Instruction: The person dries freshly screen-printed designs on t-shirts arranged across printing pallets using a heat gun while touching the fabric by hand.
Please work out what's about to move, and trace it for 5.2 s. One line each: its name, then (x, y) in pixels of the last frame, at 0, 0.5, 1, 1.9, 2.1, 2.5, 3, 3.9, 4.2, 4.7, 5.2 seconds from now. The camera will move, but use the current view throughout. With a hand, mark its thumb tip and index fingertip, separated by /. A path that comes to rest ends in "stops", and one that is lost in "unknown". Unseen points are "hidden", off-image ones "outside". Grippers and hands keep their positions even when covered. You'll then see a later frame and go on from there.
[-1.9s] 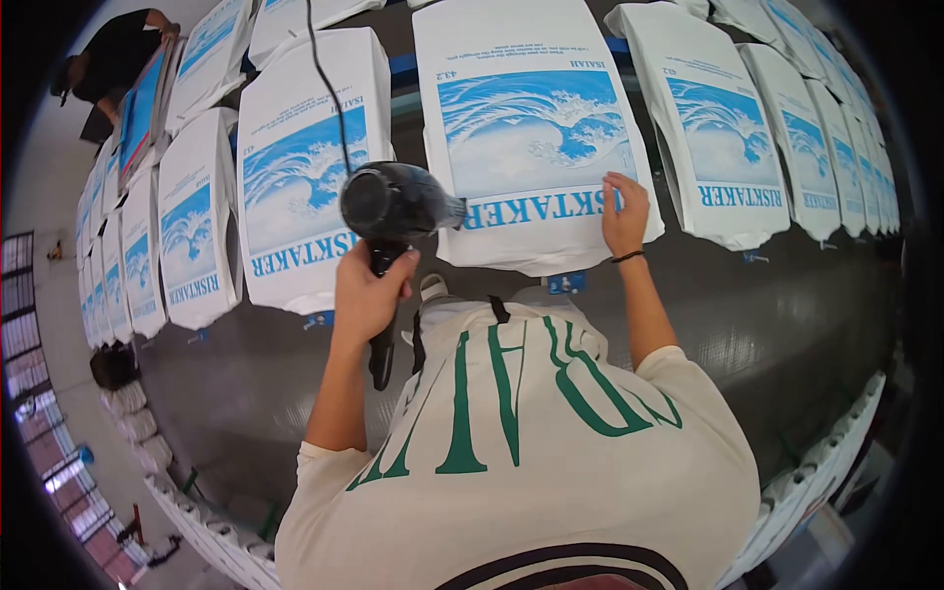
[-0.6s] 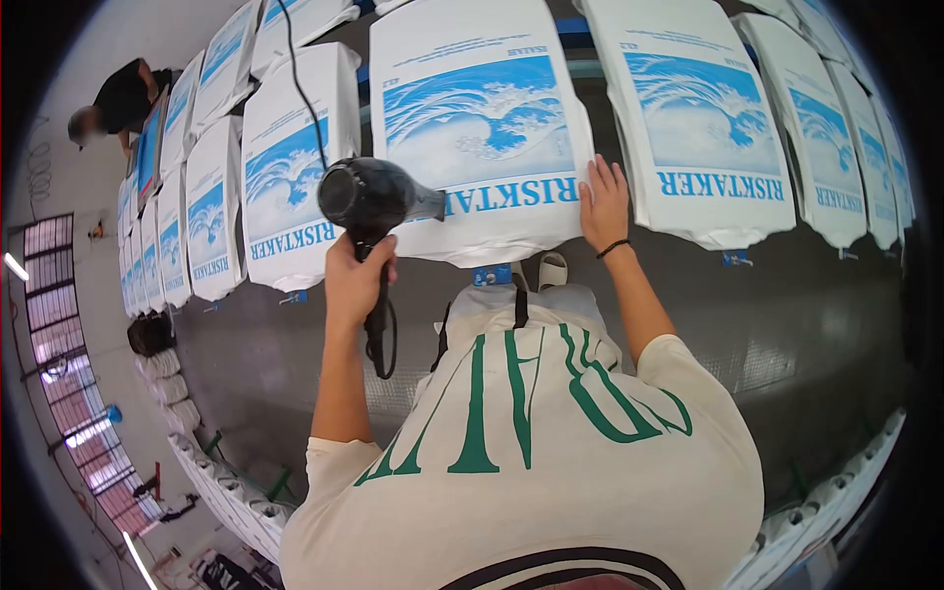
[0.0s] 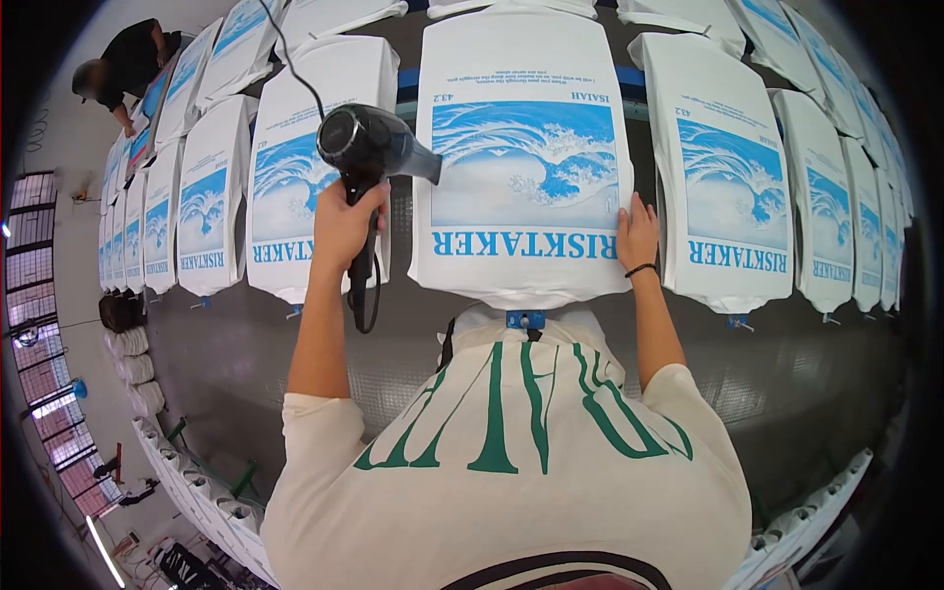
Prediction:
black corded hair dryer: (367, 152) (403, 45) (573, 19) (507, 13) (427, 36) (461, 60) (604, 66) (436, 79) (404, 97) (516, 117) (537, 163)
left hand: (387, 186)/(379, 192) (417, 70)/(408, 81) (587, 47)/(574, 55) (523, 41)/(511, 50) (447, 61)/(436, 73) (483, 91)/(471, 101) (618, 104)/(603, 109) (457, 106)/(448, 116) (423, 126)/(414, 138) (541, 156)/(526, 164) (561, 206)/(547, 212)
right hand: (622, 212)/(634, 194) (623, 164)/(631, 144) (623, 135)/(627, 117) (619, 134)/(622, 112) (615, 131)/(619, 111) (617, 129)/(618, 111) (636, 140)/(637, 117) (584, 143)/(592, 112) (583, 145)/(590, 114) (595, 150)/(596, 125) (603, 176)/(596, 152)

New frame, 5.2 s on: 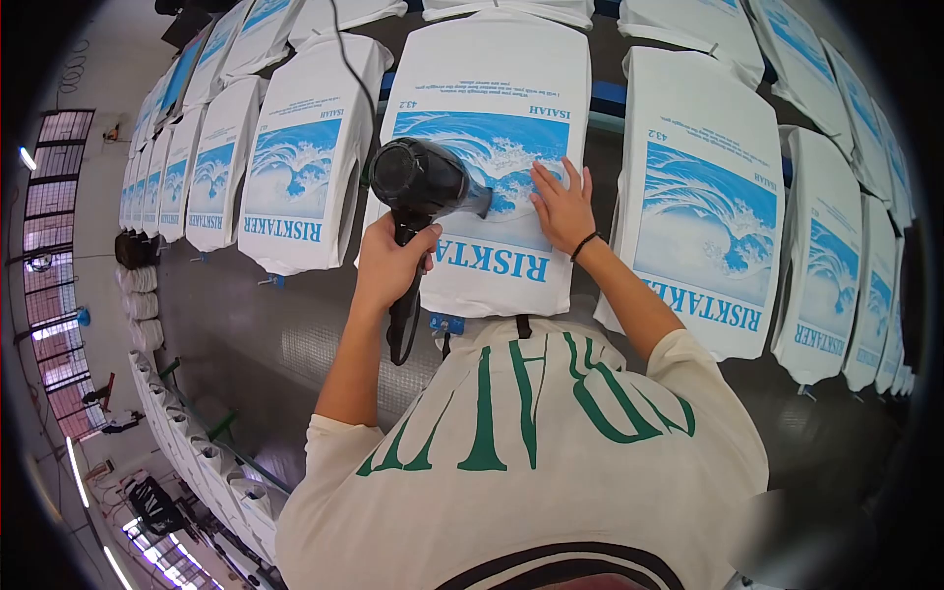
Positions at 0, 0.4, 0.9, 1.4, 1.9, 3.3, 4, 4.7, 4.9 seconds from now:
black corded hair dryer: (422, 186) (341, 183) (343, 243) (466, 266) (317, 271) (798, 334) (660, 315) (783, 326) (812, 290)
left hand: (437, 227)/(429, 231) (360, 216)/(355, 221) (361, 279)/(358, 280) (468, 313)/(457, 308) (332, 298)/(331, 300) (788, 368)/(777, 363) (663, 351)/(648, 350) (776, 365)/(763, 358) (806, 327)/(794, 320)
right hand: (536, 197)/(533, 171) (479, 232)/(481, 196) (527, 236)/(534, 205) (550, 297)/(559, 271) (528, 301)/(539, 271) (771, 342)/(780, 327) (759, 319)/(770, 303) (770, 327)/(776, 311) (777, 329)/(783, 312)

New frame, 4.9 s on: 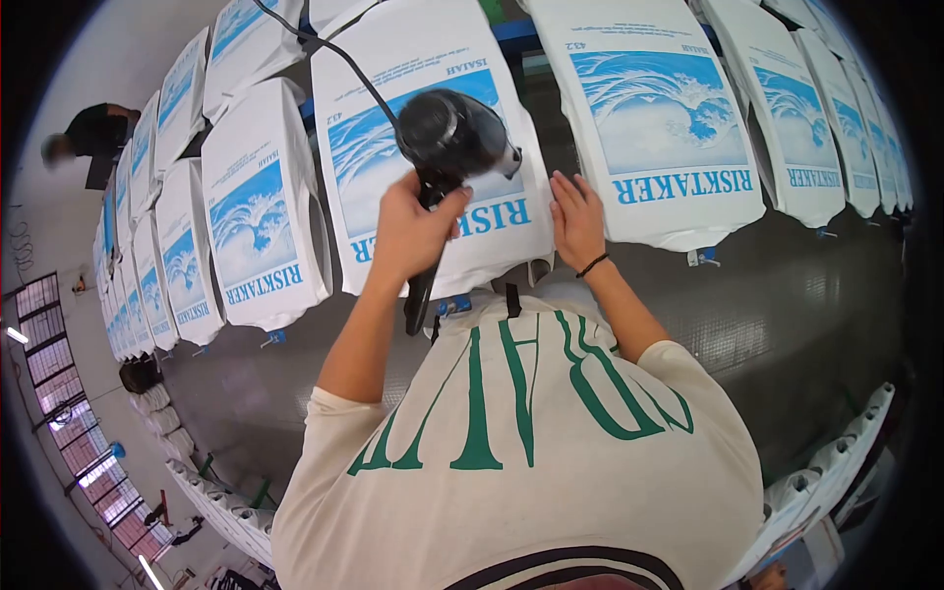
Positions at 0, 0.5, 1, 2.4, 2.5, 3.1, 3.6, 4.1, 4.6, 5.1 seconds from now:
black corded hair dryer: (450, 145) (413, 23) (259, 107) (406, 10) (385, 12) (252, 119) (344, 74) (413, 45) (334, 99) (248, 157)
left hand: (467, 192)/(456, 194) (432, 54)/(423, 64) (279, 124)/(277, 133) (427, 35)/(420, 46) (407, 34)/(400, 46) (271, 133)/(268, 143) (365, 102)/(360, 112) (436, 77)/(427, 87) (359, 126)/(353, 136) (266, 175)/(267, 183)
right hand: (555, 204)/(553, 181) (546, 185)/(543, 161) (524, 148)/(528, 124) (516, 98)/(519, 83) (513, 98)/(516, 84) (501, 103)/(513, 86) (507, 115)/(520, 100) (523, 118)/(524, 100) (477, 114)/(474, 87) (453, 120)/(460, 87)

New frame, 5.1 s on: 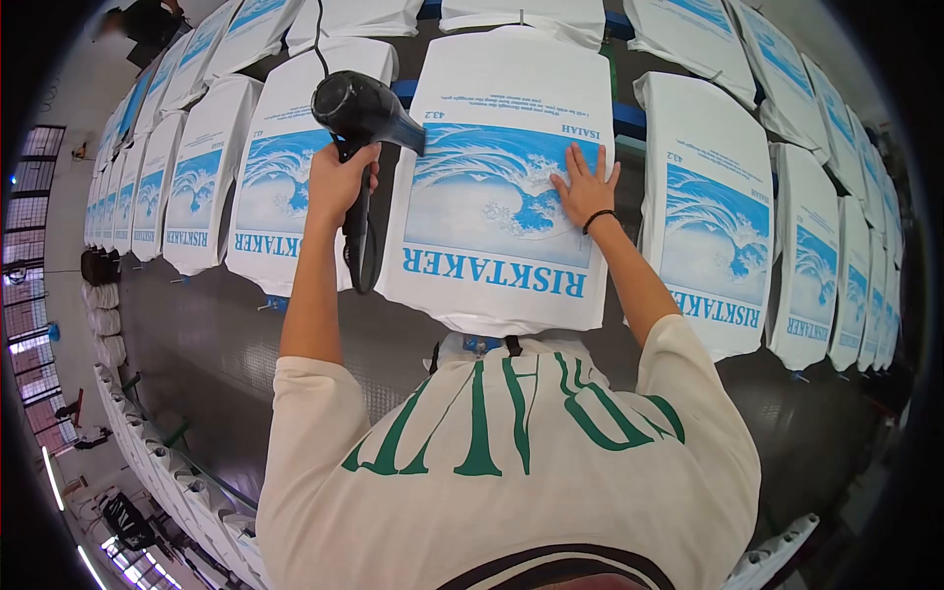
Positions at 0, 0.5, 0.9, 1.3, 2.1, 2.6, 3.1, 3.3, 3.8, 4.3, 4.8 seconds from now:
black corded hair dryer: (361, 117) (361, 166) (460, 174) (517, 201) (418, 252) (354, 209) (405, 244) (346, 259) (536, 254) (460, 297) (448, 293)
left hand: (375, 147)/(367, 154) (379, 202)/(372, 207) (471, 215)/(462, 219) (528, 244)/(515, 243) (440, 291)/(427, 293) (371, 241)/(364, 245) (418, 287)/(409, 287) (369, 294)/(358, 298) (536, 298)/(522, 299) (468, 341)/(455, 338) (462, 330)/(451, 329)

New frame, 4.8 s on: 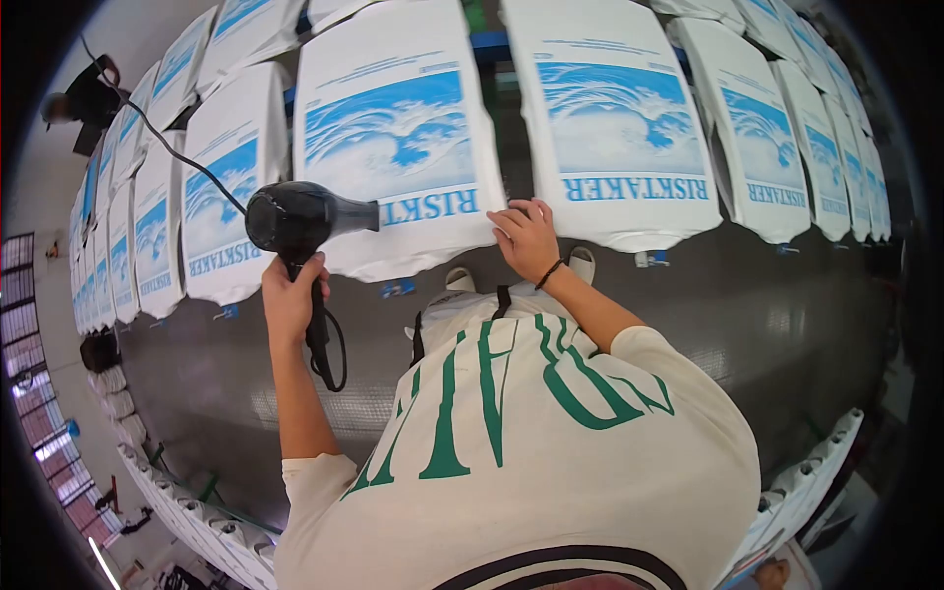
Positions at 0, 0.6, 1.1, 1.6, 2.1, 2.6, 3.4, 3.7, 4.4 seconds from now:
black corded hair dryer: (301, 224) (602, 171) (618, 174) (709, 175) (749, 161) (728, 163) (683, 168) (619, 175) (568, 23)
left hand: (322, 253)/(317, 258) (625, 209)/(610, 215) (637, 207)/(625, 215) (722, 211)/(709, 214) (756, 198)/(742, 197) unknown
right hand: (498, 232)/(492, 216) (715, 190)/(715, 181) (711, 195)/(713, 179) (716, 194)/(716, 178) (745, 204)/(746, 187) (758, 203)/(760, 186) (697, 210)/(704, 184) unknown

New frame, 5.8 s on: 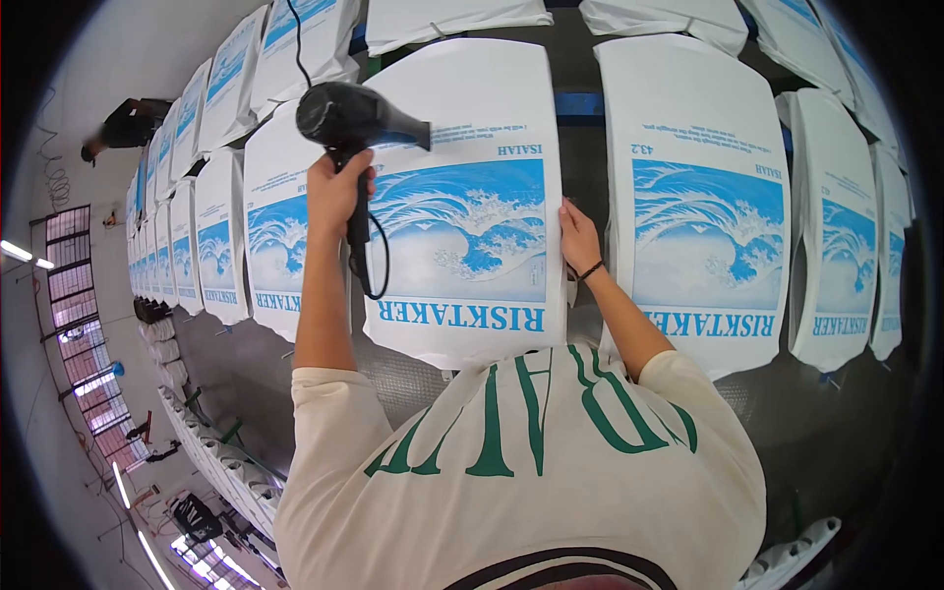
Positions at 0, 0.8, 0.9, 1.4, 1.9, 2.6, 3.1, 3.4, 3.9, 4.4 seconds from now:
black corded hair dryer: (351, 124) (431, 102) (394, 112) (331, 129) (421, 175) (347, 195) (286, 218) (292, 252) (354, 258) (409, 282)
left hand: (370, 152)/(366, 159) (449, 139)/(443, 145) (413, 146)/(409, 153) (353, 158)/(349, 167) (442, 220)/(437, 226) (371, 228)/(369, 231) (305, 240)/(306, 246) (315, 277)/(314, 281) (378, 292)/(375, 293) (431, 324)/(424, 321)
right hand: (562, 207)/(560, 194) (557, 205)/(553, 194) (557, 205)/(553, 194) (558, 204)/(553, 193) (586, 203)/(581, 193) (507, 212)/(514, 175) unknown

